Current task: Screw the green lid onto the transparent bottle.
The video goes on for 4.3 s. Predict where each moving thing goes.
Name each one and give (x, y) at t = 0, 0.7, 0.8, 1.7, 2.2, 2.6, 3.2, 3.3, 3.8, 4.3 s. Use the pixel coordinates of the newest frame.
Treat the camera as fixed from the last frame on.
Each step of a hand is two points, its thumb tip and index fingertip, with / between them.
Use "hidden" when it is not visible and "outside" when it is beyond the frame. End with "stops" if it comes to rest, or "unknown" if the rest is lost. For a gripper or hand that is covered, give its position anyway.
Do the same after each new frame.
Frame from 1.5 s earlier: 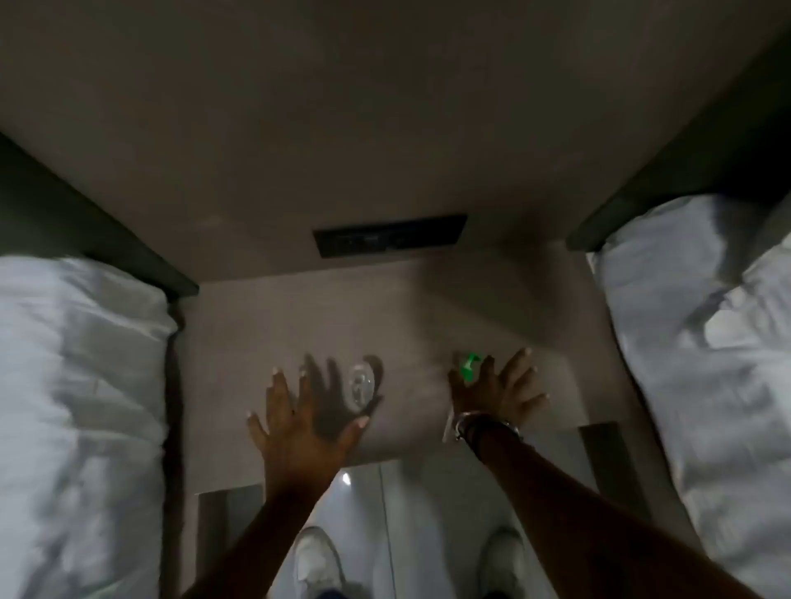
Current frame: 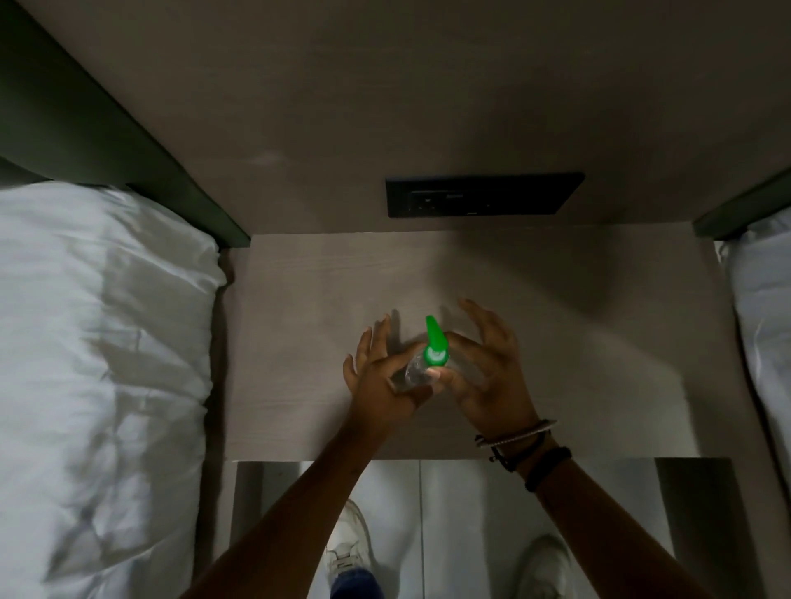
green pump lid: (435, 345) (436, 358) (432, 360) (431, 360) (439, 361) (443, 359) (438, 367) (436, 367) (433, 364) (441, 356)
right hand: (432, 369)/(438, 338) (408, 395)/(442, 312) (417, 386)/(419, 340) (429, 383)/(437, 349) (411, 396)/(441, 333) (408, 381)/(444, 326) (422, 379)/(444, 354) (415, 386)/(446, 343) (422, 391)/(441, 322) (428, 376)/(441, 356)

